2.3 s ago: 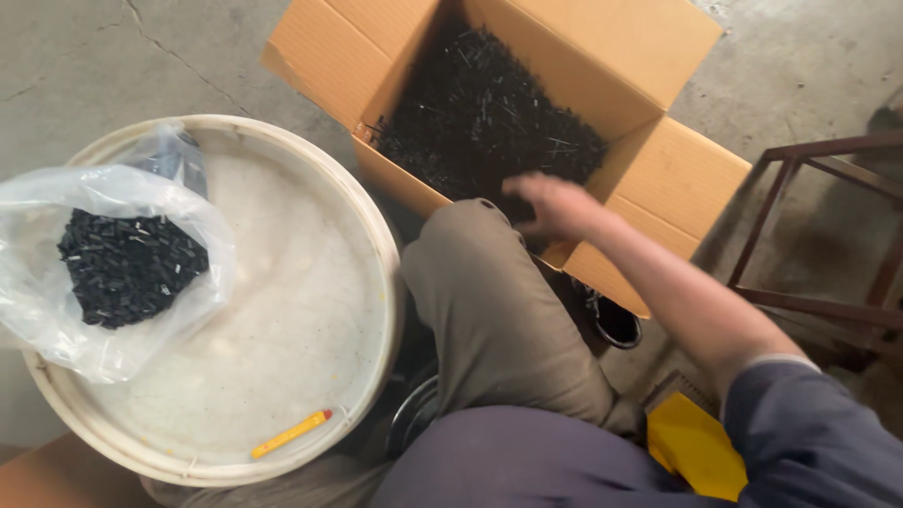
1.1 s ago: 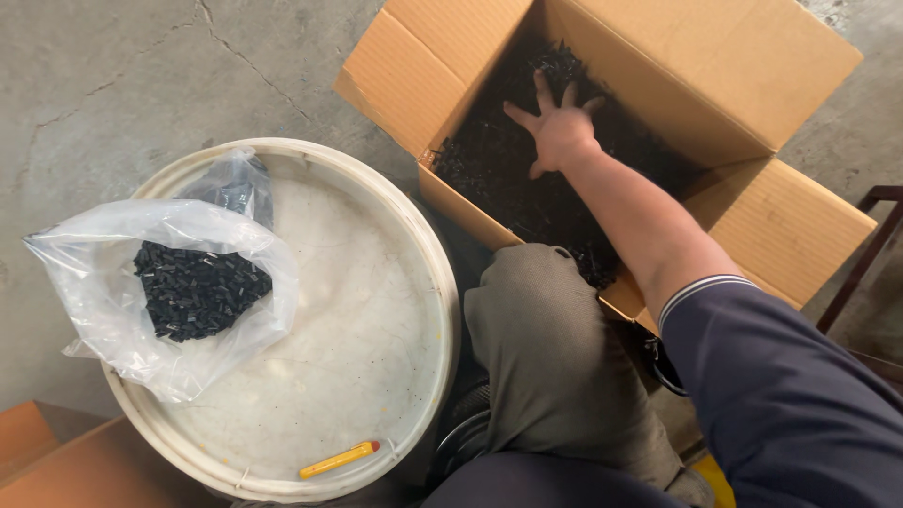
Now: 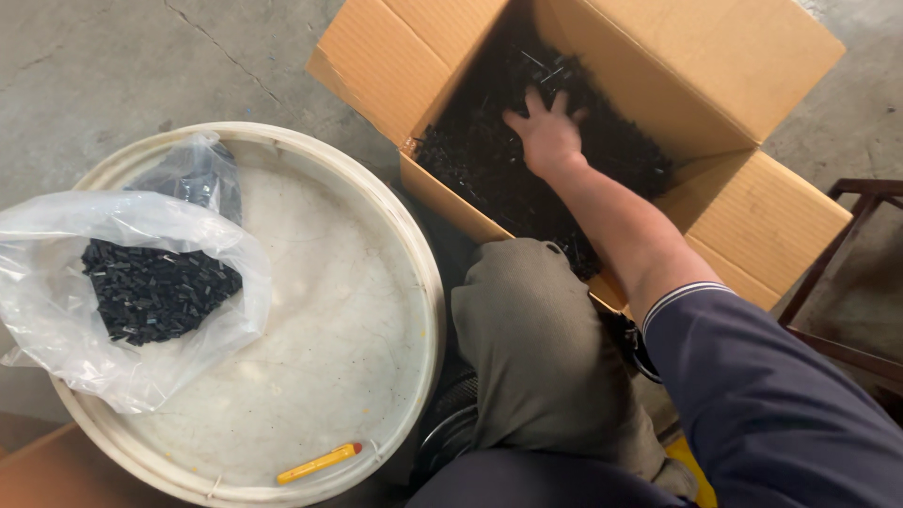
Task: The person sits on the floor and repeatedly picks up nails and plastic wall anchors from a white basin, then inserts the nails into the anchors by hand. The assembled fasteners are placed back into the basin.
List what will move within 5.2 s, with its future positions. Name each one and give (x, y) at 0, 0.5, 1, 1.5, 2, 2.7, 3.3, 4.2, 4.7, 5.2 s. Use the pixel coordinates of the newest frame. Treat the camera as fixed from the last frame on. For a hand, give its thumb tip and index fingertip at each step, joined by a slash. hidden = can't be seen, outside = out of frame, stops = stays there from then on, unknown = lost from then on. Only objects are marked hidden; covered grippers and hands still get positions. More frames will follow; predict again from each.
bunch of black plastic sprues: (550, 87) (570, 124) (749, 2) (468, 127) (361, 238) (359, 253) (383, 229) stops
black plastic sprue: hidden hidden hidden hidden hidden (344, 302) (327, 335) (299, 354) (341, 339) (342, 325)
right hand: (531, 155)/(504, 117) (573, 162)/(575, 110) (689, 60)/outside (462, 191)/(435, 113) (372, 281)/(319, 228) (360, 300)/(313, 235) (345, 305)/(317, 277) (319, 348)/(293, 338) (338, 336)/(334, 320) (395, 186)/(401, 187)

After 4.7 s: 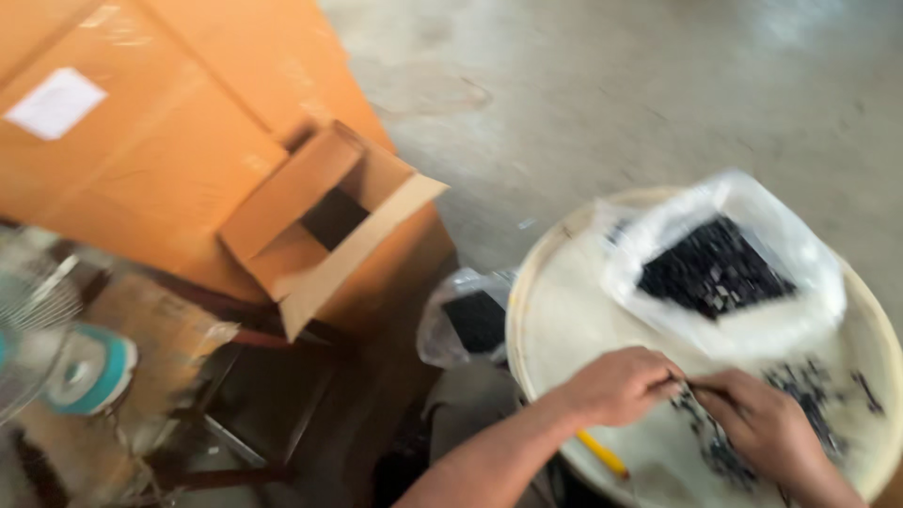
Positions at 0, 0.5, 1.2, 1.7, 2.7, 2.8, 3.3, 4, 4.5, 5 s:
black plastic sprue: (684, 384) (685, 379) (687, 372) (692, 360) (691, 371) (696, 372) (663, 364) (603, 266) (586, 264) (599, 263)
left hand: (680, 387)/(677, 377) (703, 384)/(687, 378) (674, 371)/(675, 368) (692, 338)/(673, 346) (695, 360)/(671, 364) (700, 364)/(674, 368) (670, 345)/(651, 363) (612, 267)/(624, 277) (605, 260)/(608, 271) (608, 262)/(622, 272)
right hand: (687, 381)/(690, 370) (729, 360)/(723, 364) (694, 387)/(697, 391) (737, 376)/(722, 366) (714, 373)/(699, 382) (701, 375)/(694, 383) (686, 373)/(696, 376) (666, 361)/(661, 360) (663, 382)/(675, 378) (706, 306)/(718, 293)

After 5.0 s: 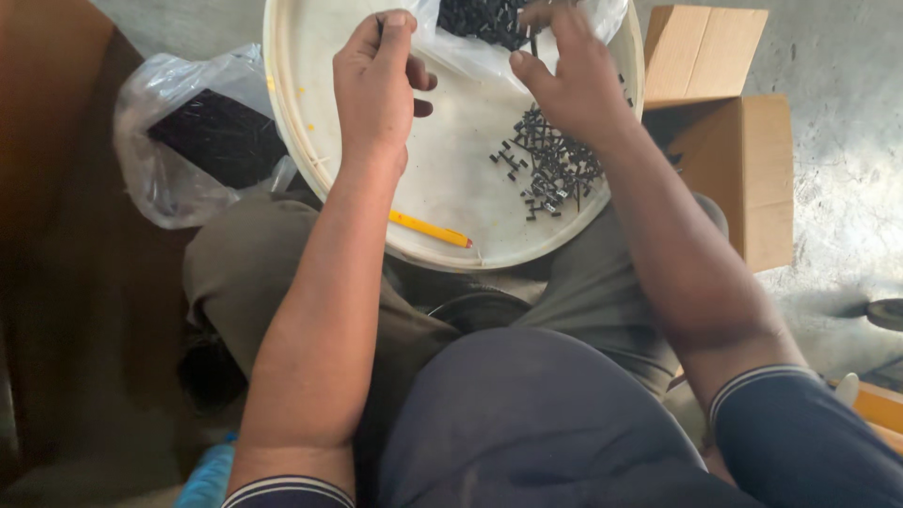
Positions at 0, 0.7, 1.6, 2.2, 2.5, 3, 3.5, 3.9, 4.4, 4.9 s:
black plastic sprue: (509, 159) (504, 182) (485, 226) (497, 201) (446, 192) (484, 208) (490, 185) (459, 197) (427, 155) (430, 172)
left hand: (396, 18)/(417, 33) (506, 189)/(501, 174) (481, 230)/(479, 227) (505, 205)/(497, 204) (451, 160)/(441, 186) (498, 180)/(479, 195) (502, 177)/(483, 185) (457, 168)/(443, 190) (426, 129)/(435, 127) (439, 143)/(444, 145)
right hand: (514, 68)/(523, 48) (524, 180)/(529, 169) (475, 195)/(469, 200) (497, 208)/(500, 210) (518, 190)/(523, 193) (493, 195)/(492, 191) (516, 178)/(501, 188) (485, 209)/(494, 206) (556, 66)/(556, 38) (534, 213)/(545, 186)

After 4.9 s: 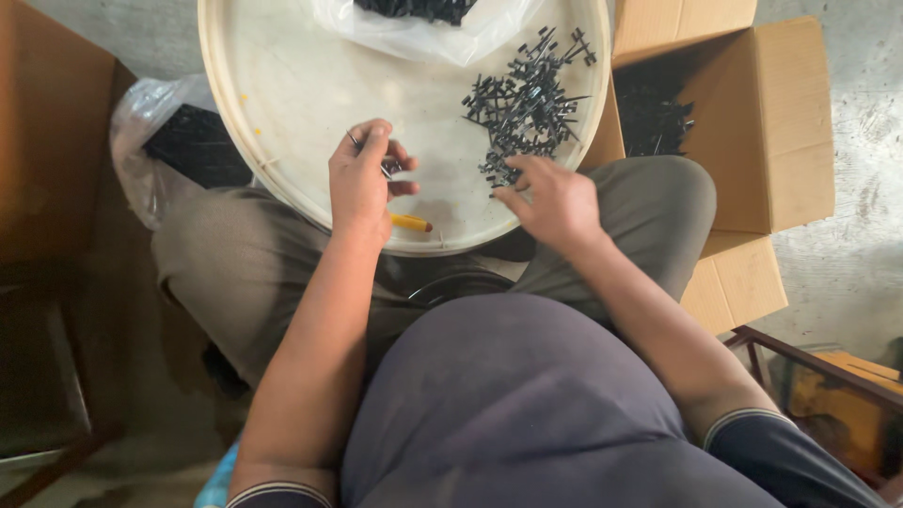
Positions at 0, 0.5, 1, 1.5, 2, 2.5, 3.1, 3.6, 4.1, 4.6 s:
black plastic sprue: (384, 159) (407, 188) hidden hidden hidden hidden hidden hidden hidden hidden
black plastic sprue: hidden (478, 177) (465, 195) (460, 189) (468, 183) (478, 183) (426, 180) (465, 192) (463, 181) (383, 145)
left hand: (384, 128)/(393, 129) (427, 155)/(425, 155) (453, 172)/(451, 177) (453, 170)/(455, 176) (470, 186)/(464, 181) (471, 186)/(464, 180) (413, 152)/(409, 183) (469, 180)/(452, 191) (460, 173)/(445, 182) (359, 119)/(366, 140)
right hand: (500, 190)/(510, 160) (496, 180)/(494, 158) (481, 203)/(472, 202) (484, 197)/(474, 191) (475, 189)/(477, 177) (491, 168)/(481, 174) (484, 177)/(482, 176) (466, 187)/(470, 194) (478, 178)/(470, 191) (506, 170)/(510, 166)

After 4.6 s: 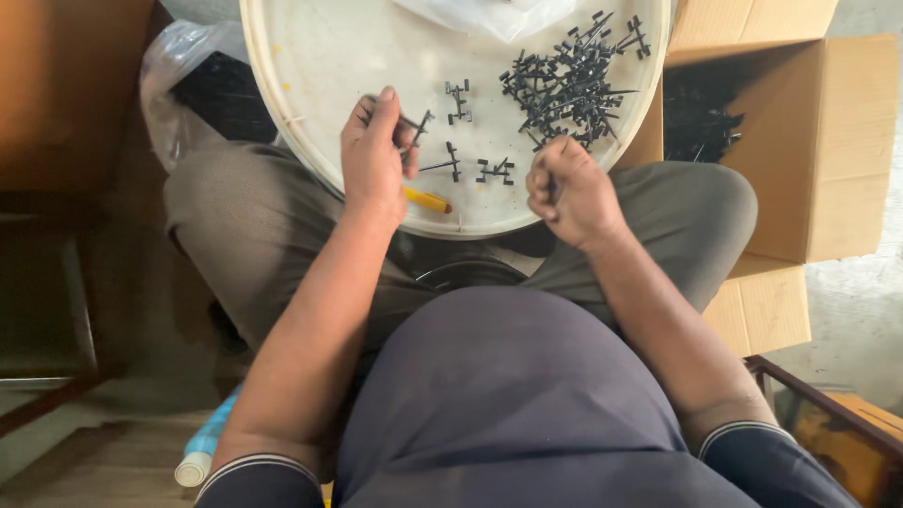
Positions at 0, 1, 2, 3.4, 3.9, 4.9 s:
black plastic sprue: (495, 171) (496, 181) (501, 157) (500, 161) (497, 180) (478, 183)
left hand: (397, 98)/(402, 120) (496, 172)/(485, 173) (499, 158)/(486, 162) (488, 160)/(484, 159) (489, 167)/(484, 167) (469, 160)/(466, 176)
right hand: (541, 166)/(545, 163) (506, 158)/(508, 153) (533, 145)/(528, 159) (501, 178)/(509, 165) (506, 169)/(509, 167) (489, 198)/(498, 198)

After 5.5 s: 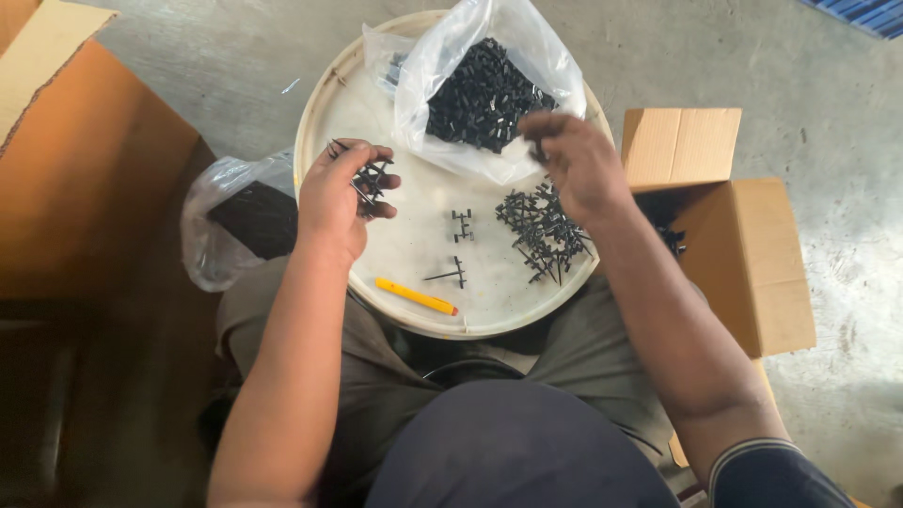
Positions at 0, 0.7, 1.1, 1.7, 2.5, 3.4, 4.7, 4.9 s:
black plastic sprue: (461, 224) (458, 216) (499, 241) (559, 264) (496, 259) (499, 269) (484, 252) (458, 255)
left hand: (362, 148)/(366, 150) (411, 175)/(393, 141) (477, 237)/(473, 231) (518, 266)/(512, 262) (462, 230)/(456, 252) (476, 243)/(462, 259) (475, 238)/(455, 250) (451, 226)/(434, 248)
right hand: (549, 147)/(533, 127) (464, 213)/(464, 210) (495, 235)/(498, 223) (508, 228)/(501, 244) (490, 262)/(503, 259) (483, 271)/(490, 269) (477, 247)/(476, 259) (465, 260)/(475, 258)

